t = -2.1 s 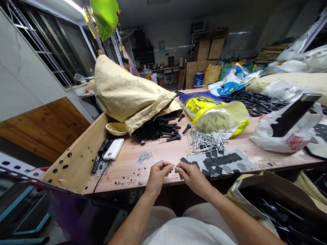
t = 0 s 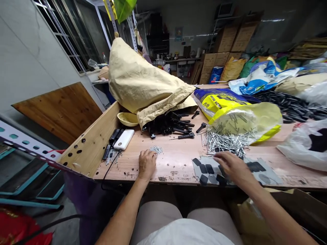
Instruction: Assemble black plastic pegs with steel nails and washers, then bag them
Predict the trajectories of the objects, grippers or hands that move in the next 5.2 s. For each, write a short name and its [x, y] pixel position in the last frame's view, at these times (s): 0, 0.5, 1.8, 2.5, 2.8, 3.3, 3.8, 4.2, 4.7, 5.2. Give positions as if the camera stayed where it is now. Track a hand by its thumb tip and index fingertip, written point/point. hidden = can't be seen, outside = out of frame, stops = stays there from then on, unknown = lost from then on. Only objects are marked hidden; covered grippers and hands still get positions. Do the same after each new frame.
black plastic peg with steel nail: [185, 137] [183, 139] [193, 169] [194, 174] [194, 176] [195, 178] [197, 179] [195, 176] [194, 179] [192, 185]
small steel washer: hidden hidden [185, 166] [187, 170] [188, 172] [190, 175] [192, 175] [191, 172] [189, 175] [187, 181]
left hand: [156, 155]/[159, 155] [158, 153]/[159, 155] [186, 164]/[182, 165] [188, 169]/[186, 171] [189, 172]/[188, 174] [191, 174]/[189, 177] [194, 174]/[192, 177] [192, 172]/[190, 175] [191, 177]/[191, 175] [189, 178]/[187, 180]
right hand: [216, 159]/[215, 158] [175, 141]/[176, 142] [193, 171]/[189, 171] [192, 174]/[192, 181] [191, 175]/[192, 183] [193, 178]/[193, 185] [194, 177]/[195, 186] [193, 176]/[191, 179] [191, 177]/[191, 185] [191, 184]/[188, 190]

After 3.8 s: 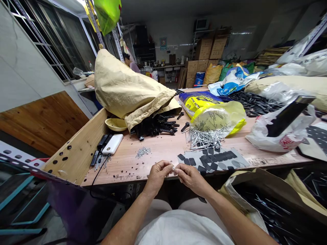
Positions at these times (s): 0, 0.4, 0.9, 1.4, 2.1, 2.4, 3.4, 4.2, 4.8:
black plastic peg with steel nail: [177, 170] [176, 168] [174, 171] [172, 175] [170, 169] [170, 163] [173, 148] [171, 150] [186, 149]
small steel washer: [173, 167] [172, 165] [170, 168] [169, 173] [167, 168] [167, 162] [170, 148] hidden hidden
left hand: [174, 166]/[173, 170] [173, 164]/[172, 168] [172, 169]/[172, 168] [170, 170]/[169, 172] [169, 165]/[168, 164] [168, 159]/[167, 163] [169, 145]/[171, 148] [166, 144]/[167, 145] [173, 156]/[174, 154]
right hand: [175, 169]/[177, 177] [175, 169]/[174, 173] [172, 169]/[173, 177] [171, 175]/[170, 182] [169, 169]/[170, 178] [170, 165]/[170, 171] [173, 150]/[172, 153] [169, 149]/[171, 156] [184, 143]/[185, 148]

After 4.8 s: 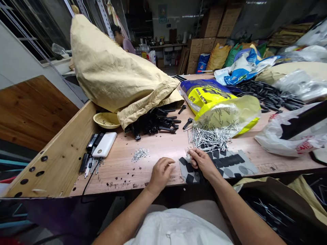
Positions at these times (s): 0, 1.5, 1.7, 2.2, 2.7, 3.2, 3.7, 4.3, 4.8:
black plastic peg with steel nail: [192, 159] [170, 167] [169, 164] [172, 166] [174, 164] [175, 162] [175, 158] [176, 161] [177, 160]
left hand: [175, 165]/[176, 162] [163, 159]/[160, 159] [164, 160]/[160, 159] [168, 162]/[165, 162] [170, 160]/[169, 163] [172, 157]/[170, 161] [171, 156]/[170, 156] [172, 158]/[172, 156] [172, 157]/[174, 153]
right hand: [189, 151]/[188, 154] [170, 166]/[167, 168] [169, 165]/[167, 166] [171, 165]/[170, 170] [173, 164]/[171, 167] [174, 161]/[174, 166] [174, 159]/[172, 161] [174, 159]/[175, 163] [174, 160]/[177, 166]

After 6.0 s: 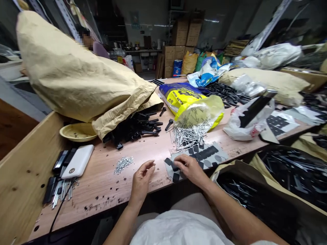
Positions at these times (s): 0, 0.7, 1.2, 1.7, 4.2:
black plastic peg with steel nail: [177, 165] [177, 187] hidden hidden hidden
left hand: [154, 167]/[154, 162] [147, 174]/[147, 169] [149, 172]/[148, 167] [150, 171]/[149, 167] [148, 178]/[151, 176]
right hand: [178, 162]/[177, 163] [173, 186]/[176, 189] [275, 185]/[269, 181] [249, 214]/[242, 201] [216, 175]/[214, 168]

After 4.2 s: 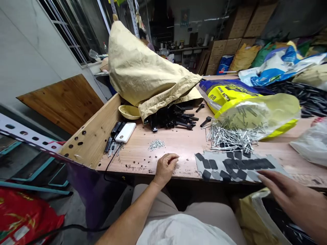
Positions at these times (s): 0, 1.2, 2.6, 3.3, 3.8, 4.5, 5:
bunch of black plastic pegs: hidden [181, 134] [183, 134] [187, 133] [184, 146] [172, 147] [162, 144]
left hand: [177, 160]/[180, 159] [169, 153]/[164, 143] [185, 136]/[180, 131] [186, 140]/[185, 135] [184, 144]/[187, 148] [179, 155]/[177, 147] [173, 147]/[170, 142]
right hand: [264, 185]/[261, 178] [185, 141]/[181, 133] [192, 141]/[189, 139] [194, 141]/[195, 139] [199, 150]/[194, 154] [182, 135]/[176, 128] [176, 135]/[174, 133]

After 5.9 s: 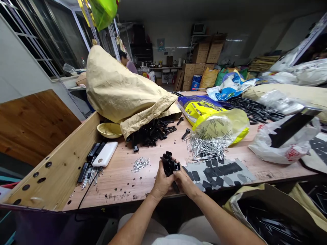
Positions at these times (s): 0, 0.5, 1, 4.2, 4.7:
bunch of black plastic pegs: [170, 165] [162, 164] [161, 164] [169, 163] hidden
steel nail: hidden hidden hidden [176, 144] [171, 152]
left hand: [179, 174]/[170, 159] [172, 164]/[166, 159] [170, 163]/[164, 157] [175, 165]/[172, 159] unknown
right hand: [175, 172]/[169, 159] [171, 175]/[175, 162] [171, 185]/[170, 182] [178, 139]/[178, 127] [177, 153]/[171, 151]

